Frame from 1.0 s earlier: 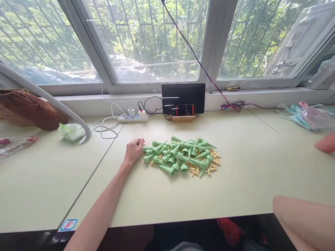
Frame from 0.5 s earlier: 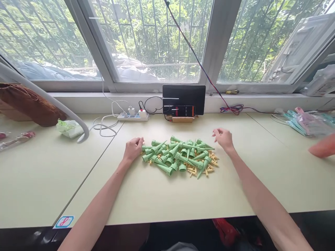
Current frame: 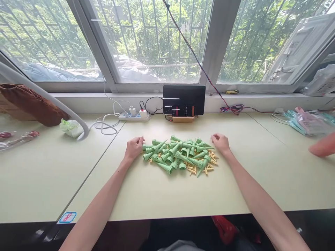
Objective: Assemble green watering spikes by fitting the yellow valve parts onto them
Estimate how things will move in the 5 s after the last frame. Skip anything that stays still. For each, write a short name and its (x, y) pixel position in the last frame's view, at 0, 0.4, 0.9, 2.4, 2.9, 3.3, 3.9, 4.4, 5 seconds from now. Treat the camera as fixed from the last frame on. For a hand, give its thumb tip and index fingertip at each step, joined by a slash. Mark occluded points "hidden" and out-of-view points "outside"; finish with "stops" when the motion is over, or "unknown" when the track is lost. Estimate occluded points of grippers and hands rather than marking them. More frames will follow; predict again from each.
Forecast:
pile of green spikes and yellow valves: (180, 155) (180, 155) (180, 155) (178, 153) (177, 149) (177, 149) stops
left hand: (143, 138)/(145, 143) (143, 138)/(145, 142) (143, 138)/(145, 142) (202, 169)/(199, 168) (200, 162)/(196, 161) (210, 169)/(203, 168) (192, 159)/(186, 162) (176, 156)/(171, 157) (180, 161)/(180, 159)
right hand: (212, 136)/(211, 139) (212, 137)/(211, 139) (212, 137)/(211, 139) (179, 133)/(185, 142) (183, 129)/(188, 138) (184, 130)/(185, 134) (189, 140)/(187, 138) (185, 155)/(182, 156) (196, 147)/(194, 147)

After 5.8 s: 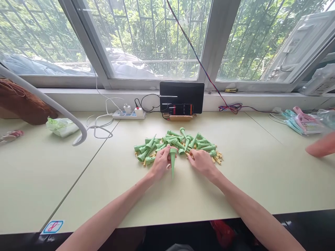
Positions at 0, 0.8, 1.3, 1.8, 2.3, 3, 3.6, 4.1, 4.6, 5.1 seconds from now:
yellow valve part: (187, 154) (183, 153) (181, 154) (179, 157) stops
left hand: (172, 145)/(178, 150) (174, 145)/(177, 149) (172, 145)/(177, 151) (169, 143)/(173, 150) (170, 143)/(175, 150) (173, 145)/(178, 151) (175, 147)/(177, 151) (173, 146)/(174, 150) (177, 151)/(175, 149) (177, 154)/(176, 152)
right hand: (190, 155)/(191, 159) (184, 155)/(184, 157) (183, 155)/(182, 156) (182, 159)/(181, 159) (183, 158)/(180, 158) (184, 157)/(182, 157) (183, 158)/(182, 157) (183, 157)/(181, 156) (182, 157)/(181, 156) (182, 157)/(182, 161)

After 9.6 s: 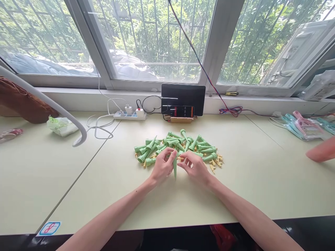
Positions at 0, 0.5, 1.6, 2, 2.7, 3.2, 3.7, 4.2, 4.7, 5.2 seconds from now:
green watering spike: (175, 163) (176, 164) (174, 166) (174, 165) (174, 165) (178, 158) (180, 153) (179, 155) (178, 155) (181, 151)
left hand: (177, 152)/(176, 155) (179, 154)/(178, 156) (178, 155)/(177, 157) (178, 154)/(177, 156) (178, 154)/(178, 156) (179, 155)/(178, 153) (176, 151)/(176, 154) (175, 151)/(176, 164) (175, 152)/(177, 158) (180, 157)/(181, 151)
right hand: (179, 163)/(179, 160) (181, 159)/(182, 164) (181, 161)/(183, 168) (181, 161)/(181, 163) (180, 162)/(179, 163) (184, 156)/(184, 160) (185, 155)/(185, 158) (184, 158)/(184, 162) stops

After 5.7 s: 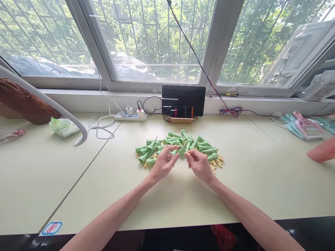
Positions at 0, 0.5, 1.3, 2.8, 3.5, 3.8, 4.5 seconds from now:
green watering spike: (183, 150) (180, 155) (181, 158) (183, 157) (183, 154) (184, 155) (183, 160)
left hand: (180, 154)/(180, 151) (177, 152)/(177, 167) (182, 158)/(180, 159) (179, 153)/(180, 167) (184, 161)/(185, 157) (176, 150)/(179, 171) (185, 163)/(182, 162)
right hand: (186, 154)/(186, 158) (184, 159)/(184, 162) (186, 155)/(187, 162) (189, 155)/(190, 164) stops

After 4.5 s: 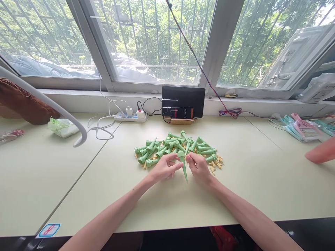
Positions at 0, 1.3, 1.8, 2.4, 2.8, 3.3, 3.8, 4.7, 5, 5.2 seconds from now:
left hand: (184, 164)/(181, 163) (182, 161)/(181, 164) (182, 161)/(183, 153) (179, 156)/(183, 175) (184, 163)/(178, 166) (175, 151)/(180, 174) (178, 155)/(185, 172) (177, 154)/(179, 161) (179, 156)/(182, 173) (179, 156)/(183, 172)

